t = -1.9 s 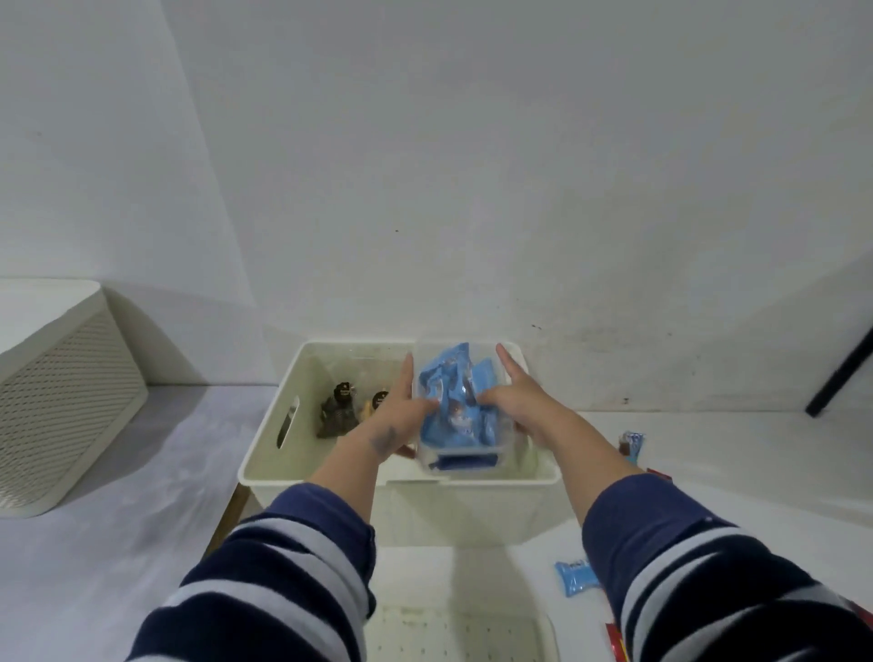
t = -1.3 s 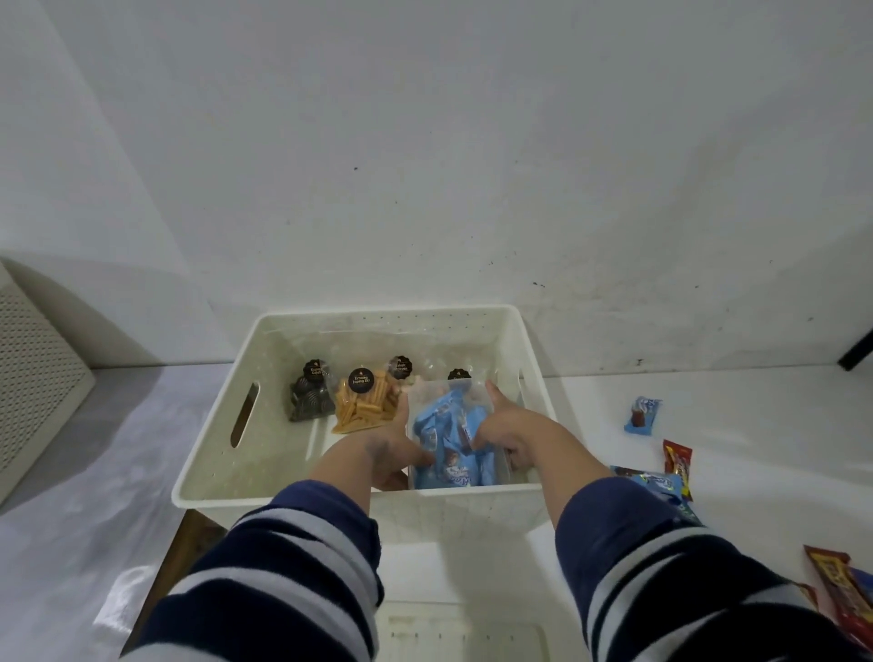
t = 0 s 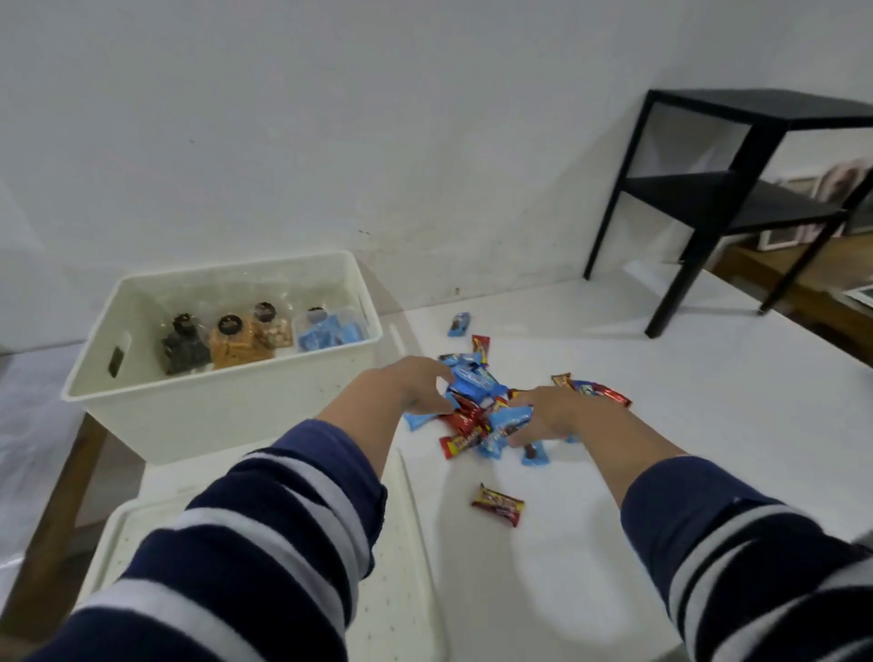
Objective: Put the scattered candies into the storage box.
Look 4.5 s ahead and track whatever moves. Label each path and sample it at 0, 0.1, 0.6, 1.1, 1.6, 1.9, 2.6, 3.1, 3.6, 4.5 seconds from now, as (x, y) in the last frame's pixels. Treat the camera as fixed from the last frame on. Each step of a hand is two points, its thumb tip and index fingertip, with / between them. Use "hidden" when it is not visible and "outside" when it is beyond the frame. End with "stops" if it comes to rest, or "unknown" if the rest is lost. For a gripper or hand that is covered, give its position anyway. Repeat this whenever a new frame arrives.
handful of mostly red candies: (457, 420) (457, 420) (457, 420) (448, 404) (462, 413) (465, 414) (457, 421) (431, 345) (243, 306) (208, 384)
handful of red and blue candies: (562, 393) (562, 393) (562, 393) (533, 382) (515, 398) (508, 402) (526, 407) (494, 320) (336, 283) (250, 373)
left hand: (454, 404)/(452, 376) (473, 430)/(466, 388) (530, 486)/(483, 415) (497, 423)/(465, 396) (483, 425)/(474, 396) (488, 422)/(482, 399) (480, 421)/(476, 403) (452, 344)/(454, 324) (258, 305)/(259, 284) (186, 344)/(188, 328)
right hand: (506, 442)/(508, 402) (524, 466)/(529, 416) (559, 442)/(560, 382) (517, 417)/(502, 382) (507, 408)/(502, 392) (507, 416)/(493, 401) (536, 401)/(531, 392) (514, 316)/(510, 304) (348, 275)/(345, 262) (214, 318)/(208, 328)

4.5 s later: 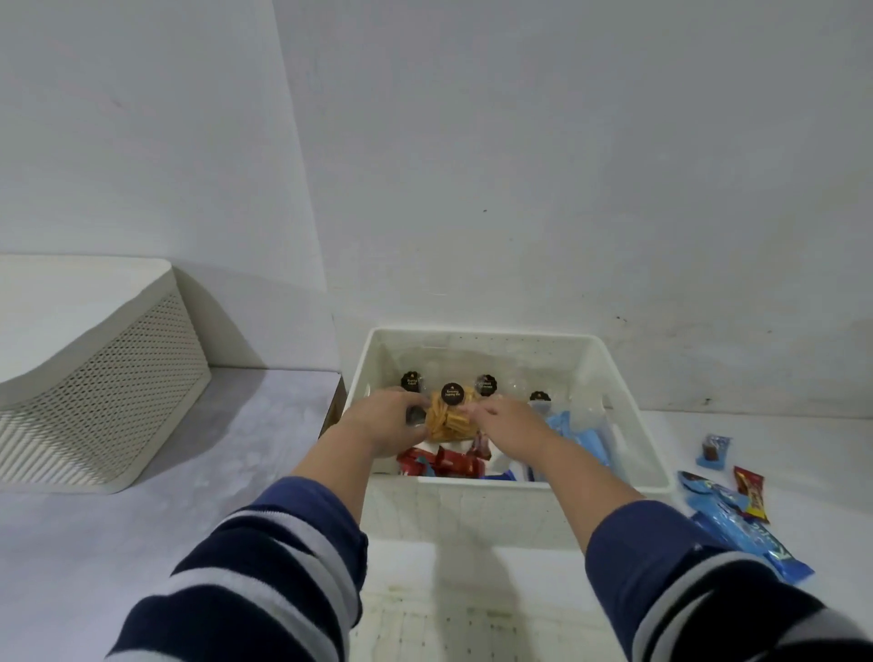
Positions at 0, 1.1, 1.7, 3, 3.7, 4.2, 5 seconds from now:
handful of blue, red and yellow candies: (737, 600) (737, 600) (730, 581) (654, 492) (651, 509) (676, 527) (745, 508)
handful of mostly blue candies: (739, 497) (739, 497) (739, 497) (737, 501) (749, 518) (760, 533) (826, 506)
left hand: (434, 426)/(432, 401) (855, 552)/(830, 521) (848, 637)/(790, 556) (711, 522)/(676, 473) (711, 536)/(681, 509) (707, 536)/(696, 516) (784, 526)/(782, 493)
right hand: (467, 403)/(453, 408) outside outside/(859, 541) (732, 491)/(707, 463) (750, 541)/(745, 511) (772, 550)/(777, 541) (838, 536)/(829, 488)

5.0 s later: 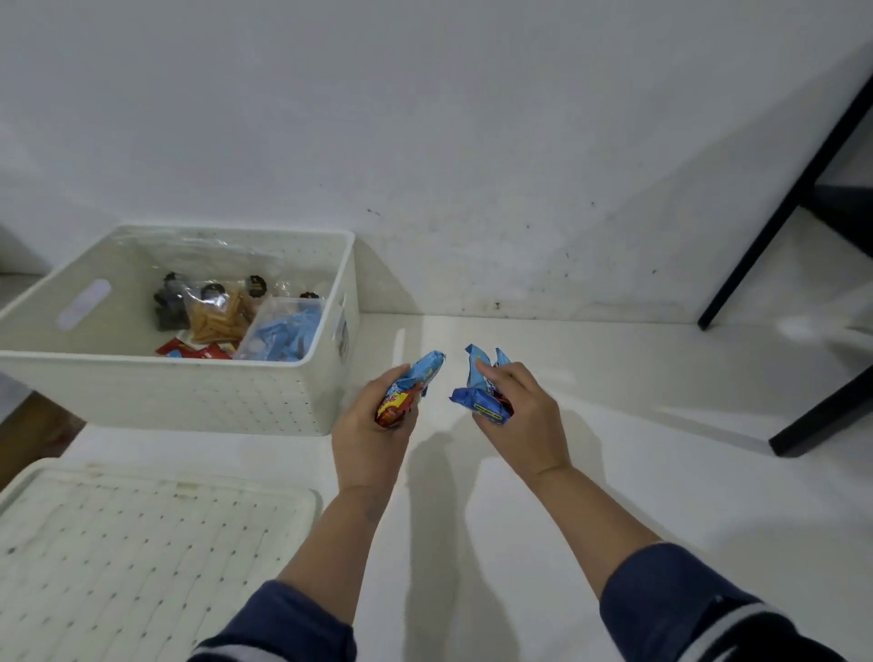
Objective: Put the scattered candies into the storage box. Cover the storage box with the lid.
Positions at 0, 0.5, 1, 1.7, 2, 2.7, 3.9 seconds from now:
handful of blue, red and yellow candies: (408, 389) (169, 251) outside (74, 342) (74, 342) hidden hidden
handful of mostly blue candies: (483, 386) (306, 248) (82, 247) (121, 345) (121, 345) hidden hidden
white perforated lid: (136, 566) (136, 566) (136, 566) (136, 566) (136, 566) (136, 566) (151, 368)
left hand: (418, 401)/(409, 368) (214, 269)/(175, 226) outside (84, 293)/(89, 248) (73, 291)/(85, 268) (11, 546)/(18, 501) (16, 319)/(8, 286)
right hand: (479, 411)/(477, 367) (306, 285)/(293, 216) (80, 270)/(74, 233) (74, 282)/(150, 268) (109, 295)/(154, 285) (220, 562)/(269, 520) (222, 313)/(290, 283)

